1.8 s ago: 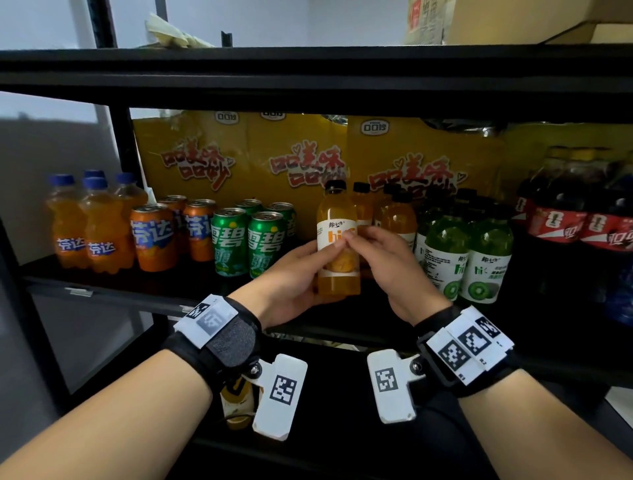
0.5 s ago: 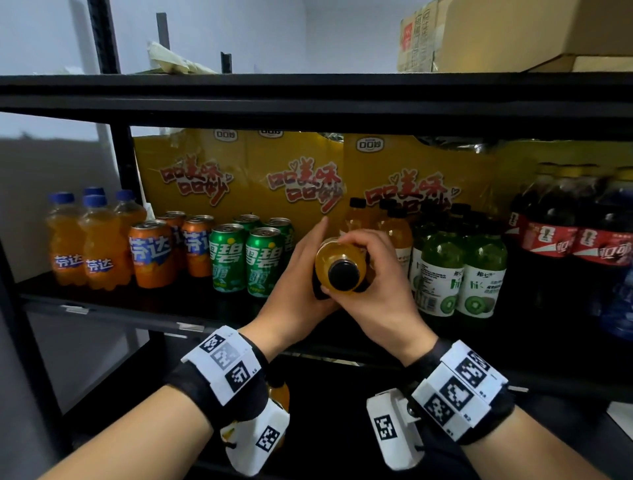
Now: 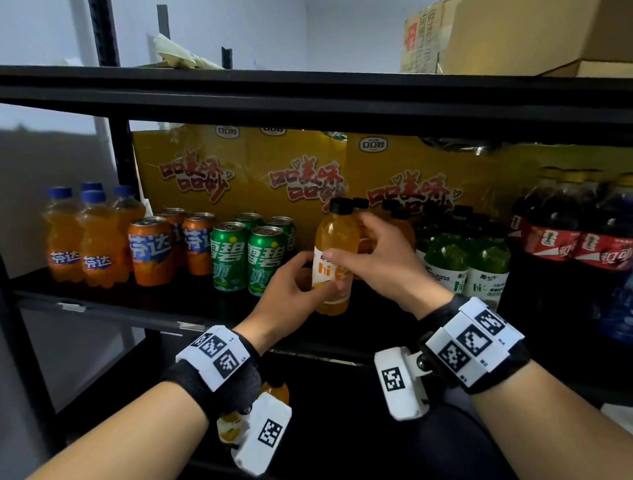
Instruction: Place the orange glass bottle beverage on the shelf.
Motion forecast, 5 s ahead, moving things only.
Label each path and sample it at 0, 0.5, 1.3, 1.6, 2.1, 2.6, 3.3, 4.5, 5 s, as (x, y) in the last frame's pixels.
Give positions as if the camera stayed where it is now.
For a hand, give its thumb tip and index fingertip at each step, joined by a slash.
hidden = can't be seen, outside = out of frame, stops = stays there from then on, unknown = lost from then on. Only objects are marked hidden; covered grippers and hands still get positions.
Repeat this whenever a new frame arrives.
yellow-orange juice bottle with black cap: (335, 257) (322, 249) (316, 233) stops
orange juice bottle with black cap: (361, 220) (361, 220) (349, 241) (354, 243) (354, 252) (340, 255) (338, 259) (339, 253) (345, 257)
left hand: (344, 282)/(334, 261) (321, 295)/(314, 292) (334, 312)/(334, 298) (333, 311)/(332, 300) (349, 274)/(352, 261) (344, 283)/(339, 262) (333, 279)/(342, 260) (336, 285)/(334, 248) (332, 279)/(327, 246)
right hand: (319, 247)/(337, 217) (308, 239)/(322, 220) (336, 206)/(342, 196) (348, 217)/(344, 210) (350, 194)/(361, 173) (340, 260)/(347, 255) (350, 266)/(353, 259) stops

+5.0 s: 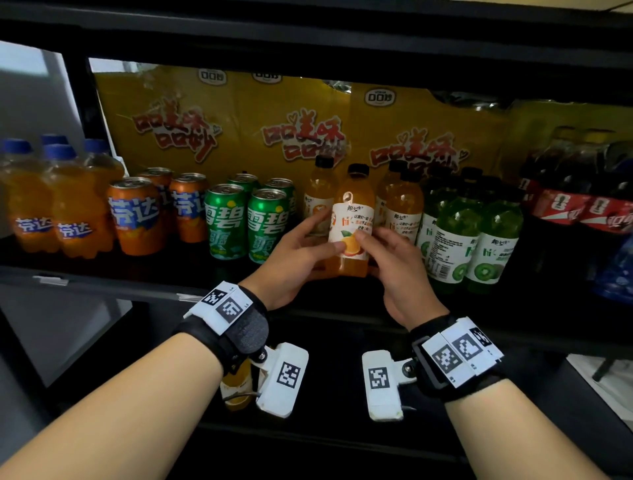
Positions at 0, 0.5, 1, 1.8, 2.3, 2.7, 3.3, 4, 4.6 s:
orange juice bottle with black cap: (352, 222) (359, 221) (353, 224) (354, 221) (355, 237) (353, 217) (328, 224) (326, 222) (315, 211)
left hand: (341, 245)/(334, 211) (342, 240)/(345, 213) (342, 235)/(352, 230) (345, 225)/(355, 225) (363, 213)/(358, 229) (358, 245)/(344, 195) (346, 254)/(330, 207) (336, 181)/(337, 161) (318, 167)/(317, 165)
right hand: (358, 232)/(358, 225) (367, 226)/(364, 225) (365, 229)/(365, 221) (364, 219)/(359, 222) (383, 189)/(367, 229) (335, 238)/(361, 189) (318, 218)/(332, 201) (321, 225)/(336, 205) (390, 161)/(396, 143)

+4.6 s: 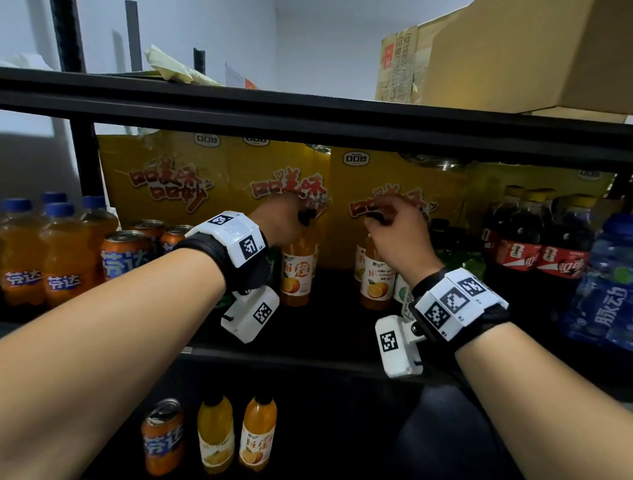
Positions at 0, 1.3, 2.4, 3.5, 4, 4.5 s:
orange juice bottle with black cap: (377, 265) (328, 276) (343, 274) stops
left hand: (301, 221)/(301, 218) (349, 308)/(337, 268) (338, 293)/(334, 271) (341, 301)/(335, 270) stops
right hand: (366, 216)/(371, 200) (325, 279)/(344, 270) (343, 279)/(347, 273) (347, 278)/(349, 272) (342, 281)/(346, 274) (346, 277)/(347, 275)

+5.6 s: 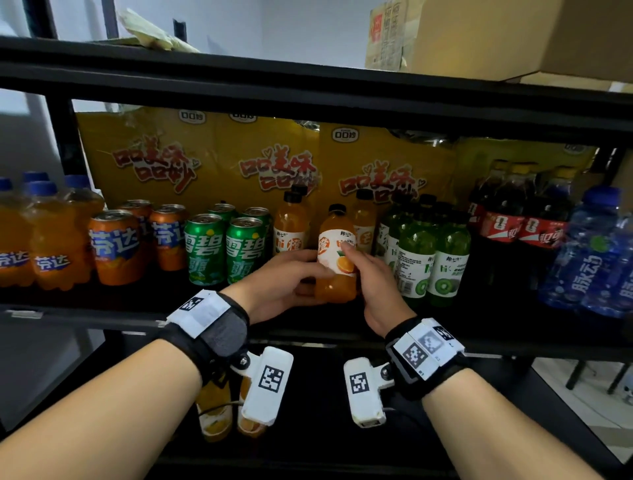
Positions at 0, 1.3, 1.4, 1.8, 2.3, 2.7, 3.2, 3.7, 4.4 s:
orange juice bottle with black cap: (336, 254) (330, 249) (324, 250) (293, 253) (284, 249) (285, 247) (284, 242) stops
yellow-orange juice bottle with black cap: (363, 223) (363, 223) (363, 223) (363, 223) (363, 223) (354, 229) (347, 232) (349, 261) (338, 257)
left hand: (337, 270)/(342, 258) (299, 245)/(304, 203) (307, 217)/(305, 186) (305, 209)/(306, 190) (286, 207)/(295, 191) (298, 224)/(296, 194) (314, 195)/(317, 172) (358, 273)/(344, 251) (332, 267)/(341, 258)
right hand: (340, 244)/(334, 249) (313, 266)/(332, 226) (310, 262)/(325, 230) (284, 259)/(302, 227) (324, 231)/(331, 213) (351, 194)/(358, 174) (341, 204)/(342, 200) (348, 204)/(362, 190) (342, 252)/(342, 252)

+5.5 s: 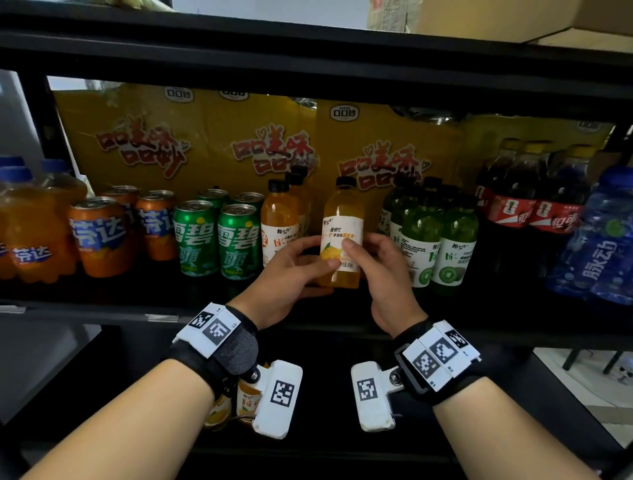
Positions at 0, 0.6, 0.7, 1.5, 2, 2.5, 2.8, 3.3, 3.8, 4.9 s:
orange juice bottle with black cap: (298, 203) (298, 203) (298, 203) (298, 203) (298, 203) (298, 203) (298, 203) hidden hidden (288, 220)
orange juice bottle with black cap: (280, 228) (280, 228) (280, 228) (280, 228) (280, 228) (280, 228) (280, 228) (278, 235) (277, 234) (323, 225)
yellow-orange juice bottle with black cap: (342, 235) (342, 232) (340, 235) (348, 240) (339, 240) (361, 238) (353, 244) (332, 221) (325, 222) hidden
left hand: (336, 260)/(333, 239) (333, 257)/(327, 231) (339, 259)/(334, 238) (336, 244)/(346, 232) (333, 202)/(343, 235) (351, 266)/(348, 217) (340, 248)/(351, 198) (296, 192)/(300, 168) (275, 191)/(295, 176) (297, 183)/(309, 163)
right hand: (346, 240)/(354, 234) (340, 242)/(349, 237) (337, 245)/(350, 236) (359, 230)/(348, 234) (361, 225)/(345, 266) (340, 256)/(361, 216) (345, 257)/(355, 212) (307, 212)/(331, 190) (316, 228)/(320, 211) (315, 242)/(330, 217)

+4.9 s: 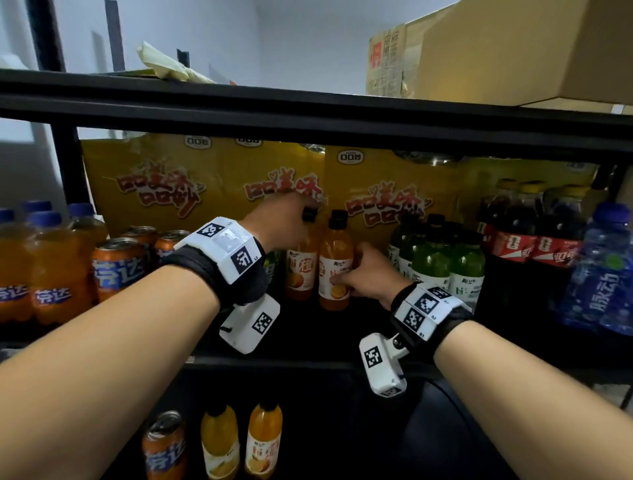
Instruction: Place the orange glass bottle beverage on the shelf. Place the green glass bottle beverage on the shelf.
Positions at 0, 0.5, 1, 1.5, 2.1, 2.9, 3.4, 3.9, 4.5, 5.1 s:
green kiwi juice bottle: (431, 267) (431, 267) (431, 267) (431, 267) (431, 280) (404, 276) (398, 283) (394, 276) stops
left hand: (312, 223)/(322, 204) (301, 240)/(306, 239) (328, 268)/(332, 242) (363, 333)/(364, 304) (439, 300)/(410, 268) (407, 287)/(402, 271) (387, 288)/(396, 278) (385, 295)/(376, 274) (390, 296)/(381, 282) (380, 294)/(378, 274)
right hand: (327, 278)/(341, 254) (317, 275)/(316, 257) (335, 286)/(358, 260) (429, 335)/(433, 325) (438, 309)/(445, 304) (406, 284)/(403, 276) (402, 290)/(395, 277) (401, 287)/(399, 278) (403, 288)/(403, 279) (401, 294)/(401, 284)

